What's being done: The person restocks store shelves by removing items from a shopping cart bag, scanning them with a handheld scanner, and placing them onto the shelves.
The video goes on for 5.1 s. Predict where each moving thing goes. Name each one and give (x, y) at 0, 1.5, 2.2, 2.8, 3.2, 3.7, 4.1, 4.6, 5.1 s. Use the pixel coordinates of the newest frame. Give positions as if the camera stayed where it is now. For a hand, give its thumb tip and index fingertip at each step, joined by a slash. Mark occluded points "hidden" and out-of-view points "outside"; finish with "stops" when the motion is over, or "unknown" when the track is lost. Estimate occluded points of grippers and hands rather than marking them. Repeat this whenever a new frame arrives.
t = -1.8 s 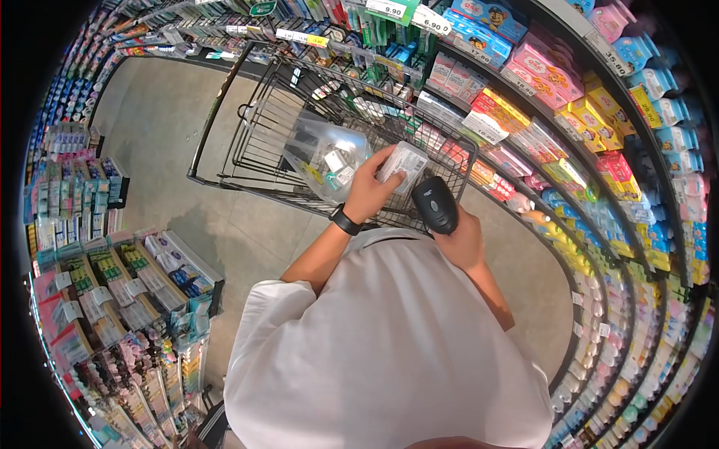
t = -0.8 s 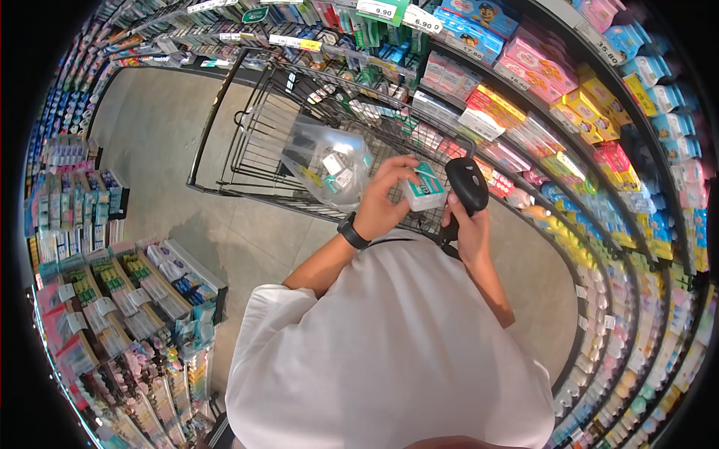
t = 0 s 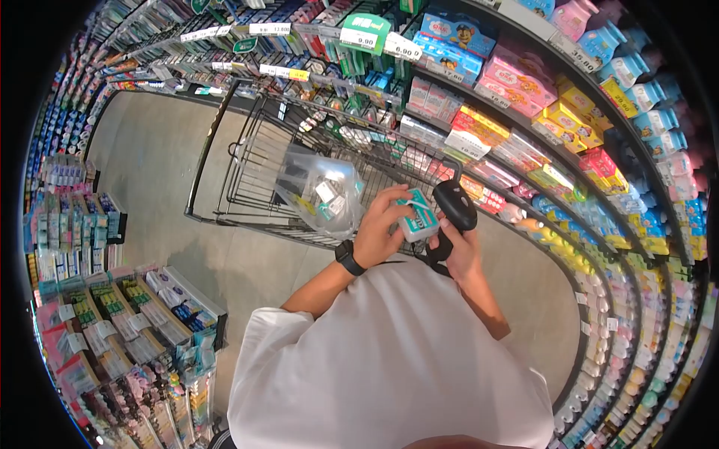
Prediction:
teal and white dental floss box: (417, 214) (414, 208) (383, 160) (385, 95) (391, 84) (431, 15) (441, 21) (437, 37) (444, 25)
black handheld barcode scanner: (454, 207) (456, 199) (475, 202) (457, 214) (460, 214) (465, 214) (472, 218) stops
left hand: (404, 225)/(410, 217) (414, 226)/(403, 181) (381, 177)/(374, 144) (380, 116)/(371, 80) (379, 100)/(371, 75) (412, 30)/outside (420, 27)/(431, 4) (417, 41)/(428, 21) (417, 30)/(435, 8)
right hand: (441, 220)/(441, 212) (438, 212)/(439, 209) (461, 213)/(469, 207) (442, 223)/(455, 219) (447, 224)/(459, 218) (452, 224)/(463, 217) (458, 226)/(468, 221) stops

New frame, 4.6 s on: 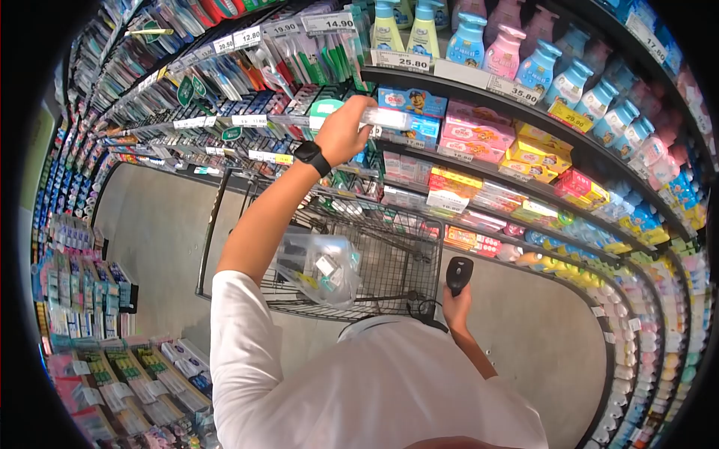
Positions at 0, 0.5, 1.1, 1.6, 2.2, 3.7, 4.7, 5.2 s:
teal and white dental floss box: (384, 118) (384, 109) outside outside hidden hidden hidden hidden
black handheld barcode scanner: (458, 274) (457, 270) (458, 267) (462, 273) (468, 278) (466, 276) (451, 261) (456, 261)
left hand: (368, 126)/(373, 105) (363, 119)/(373, 95) outside unknown
right hand: (447, 284)/(455, 277) (445, 282)/(454, 274) (448, 278)/(456, 272) (451, 282)/(460, 277) (457, 288)/(466, 279) (456, 288)/(464, 280) (431, 261)/(450, 260) (439, 266)/(457, 266)

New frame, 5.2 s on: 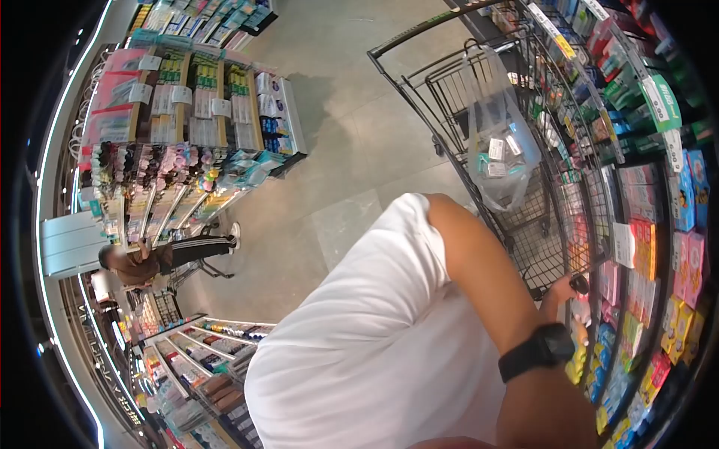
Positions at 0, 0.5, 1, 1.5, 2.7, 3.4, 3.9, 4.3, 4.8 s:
teal and white dental floss box: hidden hidden hidden hidden hidden (501, 148) (547, 179) (579, 214) (599, 251)
black handheld barcode scanner: (579, 284) (579, 284) (579, 285) (579, 286) (575, 297) (578, 291) (576, 282) (579, 295) (590, 298)
left hand: outside outside (579, 318)/(582, 307) (499, 194)/(499, 188) (504, 165)/(501, 153) (503, 153)/(502, 146) (539, 167)/(554, 158) (577, 200)/(591, 199) (594, 252)/(607, 237)
right hand: (569, 270)/(573, 286) (569, 271)/(574, 289) (562, 271)/(568, 283) (567, 275)/(570, 290) (565, 288)/(572, 300) (569, 281)/(571, 290) (566, 269)/(567, 282) (570, 285)/(571, 293) (578, 297)/(579, 296)

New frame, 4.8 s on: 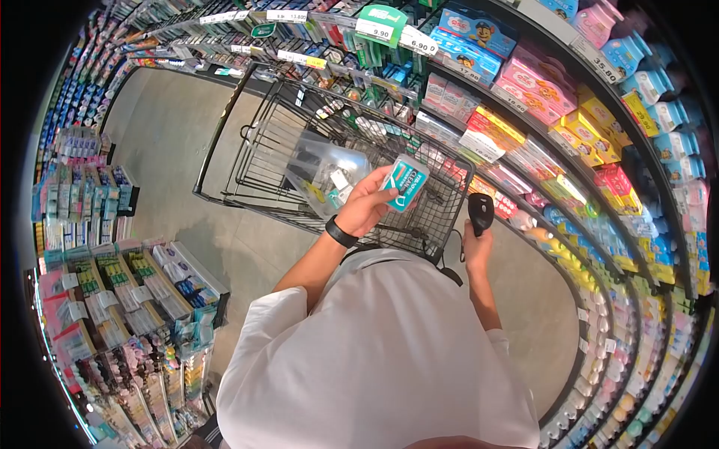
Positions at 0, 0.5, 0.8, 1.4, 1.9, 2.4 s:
teal and white dental floss box: (404, 184) (397, 202) (391, 199) (391, 208) (389, 209) (401, 214)
black handheld barcode scanner: (480, 212) (463, 214) (453, 219) (431, 237) (431, 236) (448, 225)
left hand: (396, 191)/(404, 168) (386, 197)/(408, 192) (379, 191)/(408, 196) (377, 196)/(404, 201) (376, 199)/(400, 203) (407, 233)/(405, 202)
right hand: (468, 222)/(470, 220) (451, 228)/(456, 221) (443, 234)/(449, 224) (429, 255)/(434, 234) (428, 254)/(433, 235) (435, 240)/(438, 231)

